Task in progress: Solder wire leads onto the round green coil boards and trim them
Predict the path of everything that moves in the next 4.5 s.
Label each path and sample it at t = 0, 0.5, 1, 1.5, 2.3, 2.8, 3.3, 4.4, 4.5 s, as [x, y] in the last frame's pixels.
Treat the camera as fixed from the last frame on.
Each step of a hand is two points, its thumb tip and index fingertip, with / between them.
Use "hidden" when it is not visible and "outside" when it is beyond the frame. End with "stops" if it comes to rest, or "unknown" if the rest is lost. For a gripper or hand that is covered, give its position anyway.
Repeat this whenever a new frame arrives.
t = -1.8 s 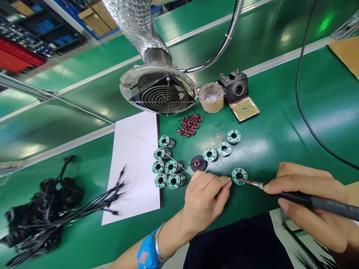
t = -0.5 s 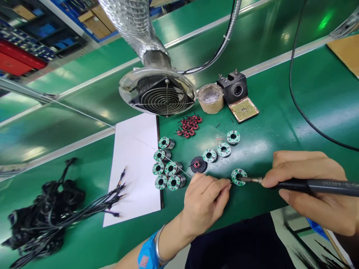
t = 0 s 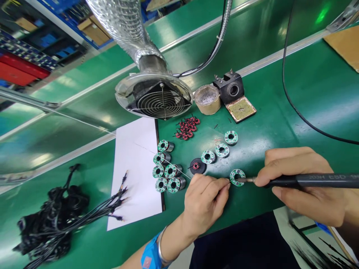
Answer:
soldering iron: [297, 181] [297, 168] [304, 156] [300, 173] [297, 172] [295, 165] [293, 164] [314, 203] [312, 205]
right hand: [277, 186]/[261, 188] [278, 174]/[262, 183] [282, 161]/[273, 163] [278, 181]/[265, 182] [276, 180]/[263, 183] [276, 173]/[264, 181] [274, 173]/[261, 182] [294, 196]/[278, 186] [294, 205]/[278, 198]

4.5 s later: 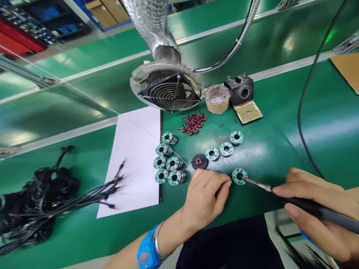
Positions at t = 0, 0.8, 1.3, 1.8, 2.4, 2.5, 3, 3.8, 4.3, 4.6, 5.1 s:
soldering iron: [311, 207] [305, 214] [307, 203] [303, 194] [294, 161] [294, 161] [299, 159] [300, 154] [262, 150] [241, 164] [266, 197]
solder wire: [176, 154] [177, 159] [177, 159] [177, 159] [177, 161] [177, 160] [176, 161] [168, 151] stops
round green coil board: [240, 176] [240, 176] [240, 176] [240, 176] [240, 176] [240, 176] [240, 176] [239, 180] [180, 201] [168, 194] [168, 195]
round green coil board: [226, 149] [226, 149] [226, 149] [226, 149] [226, 149] [226, 149] [226, 149] [226, 149] [226, 149] [229, 157] [243, 187]
left hand: [227, 182]/[229, 181] [226, 184]/[229, 182] [226, 184]/[229, 183] [226, 185]/[229, 183] [225, 185]/[229, 184] [225, 185]/[229, 185] [229, 196]/[229, 186] [249, 190]/[236, 176] [180, 204]/[179, 192] [186, 209]/[188, 198] [226, 185]/[229, 183]
right hand: [293, 207]/[280, 198] [281, 207]/[268, 198] [281, 202]/[268, 196] [280, 195]/[268, 191] [274, 173]/[262, 179] [275, 172]/[264, 178] [288, 172]/[277, 170] [301, 155]/[289, 152] [241, 158]/[244, 144] [232, 165]/[227, 157] [247, 193]/[245, 183]

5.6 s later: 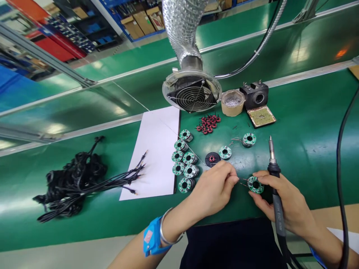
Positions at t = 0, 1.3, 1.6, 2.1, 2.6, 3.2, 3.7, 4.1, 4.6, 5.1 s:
soldering iron: [277, 196] [313, 205] [314, 209] [312, 210] [314, 203] [271, 195] [254, 198] [267, 195] [302, 231] [292, 236]
round green coil board: [256, 185] [252, 183] [252, 183] [252, 183] [252, 183] [250, 183] [247, 180] [245, 178] [247, 181] [247, 181]
left hand: [236, 177]/[235, 182] [238, 179]/[239, 181] [238, 183]/[241, 184] [237, 182]/[240, 184] [238, 183]/[239, 185] [241, 187]/[242, 179] [242, 176]/[238, 168] [240, 187]/[240, 188] [234, 187]/[237, 188] [236, 187]/[237, 187]
right hand: [258, 193]/[259, 182] [293, 199]/[278, 177] [295, 201]/[280, 194] [296, 203]/[279, 198] [308, 200]/[292, 190] [256, 192]/[252, 188] [239, 188]/[235, 187] [247, 187]/[247, 185] [291, 223]/[275, 207] [280, 226]/[265, 217]

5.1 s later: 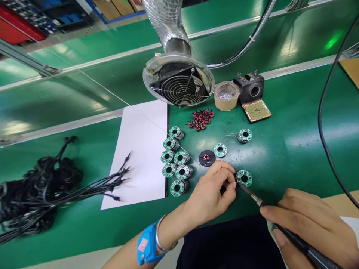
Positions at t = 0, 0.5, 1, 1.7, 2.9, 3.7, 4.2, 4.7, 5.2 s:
soldering iron: [292, 234] [286, 204] [265, 192] [294, 210] [296, 199] [278, 204] [277, 203] [278, 206] [288, 205]
round green coil board: [244, 179] [244, 179] [244, 177] [244, 176] [244, 176] [251, 191] [250, 191] [253, 193] [255, 200]
left hand: [232, 185]/[233, 185] [232, 187]/[233, 187] [236, 191]/[247, 193] [233, 188]/[233, 180] [232, 182]/[236, 181] [240, 188]/[241, 191] [249, 188]/[238, 190] [250, 191]/[241, 199] [237, 203]/[243, 204]
right hand: [278, 223]/[264, 217] [265, 194]/[260, 185] [250, 186]/[245, 178] [276, 203]/[267, 181] [275, 193]/[270, 184] [253, 198]/[255, 195] [256, 196]/[256, 194] [260, 202]/[256, 202] [257, 208]/[262, 193]

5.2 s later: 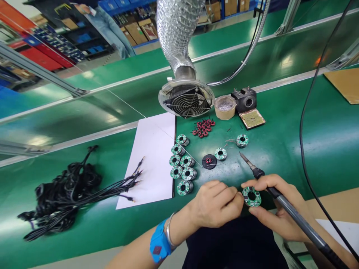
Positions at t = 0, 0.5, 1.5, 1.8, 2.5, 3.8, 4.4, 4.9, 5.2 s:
soldering iron: [280, 200] [278, 199] [279, 205] [277, 203] [296, 190] [290, 208] [290, 206] [291, 202] [290, 201]
round green coil board: [251, 197] [250, 194] [252, 200] [252, 203] [241, 174] stops
left hand: [236, 200]/[241, 202] [237, 202]/[240, 201] [245, 203]/[238, 194] [247, 207]/[238, 196] [228, 184]/[234, 183] [225, 181]/[229, 178] stops
right hand: [254, 205]/[256, 189] [254, 204]/[255, 190] [259, 207]/[262, 206] [259, 207]/[262, 208] [276, 183]/[269, 173] [277, 204]/[265, 194] [277, 202]/[263, 192] [278, 198]/[264, 190] [278, 196]/[263, 191]

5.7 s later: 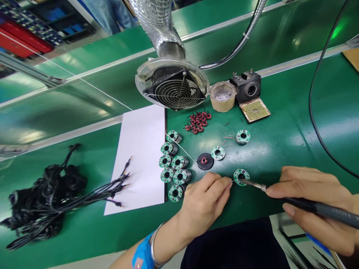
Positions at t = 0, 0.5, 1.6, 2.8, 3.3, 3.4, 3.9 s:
soldering iron: [307, 205] [306, 192] [321, 187] hidden [256, 161] [262, 165] [272, 189]
round green coil board: [241, 177] [241, 177] [241, 177] [191, 182] [192, 177] [193, 176] [193, 171]
round green coil board: [243, 137] [243, 137] [243, 137] [243, 137] [247, 154] [254, 161] [255, 181]
left hand: [226, 185]/[230, 181] [227, 185]/[231, 182] [242, 192]/[236, 166] [198, 190]/[192, 172] [196, 177]/[201, 169] unknown
right hand: [289, 195]/[271, 195] [290, 190]/[273, 193] [287, 180]/[286, 160] unknown

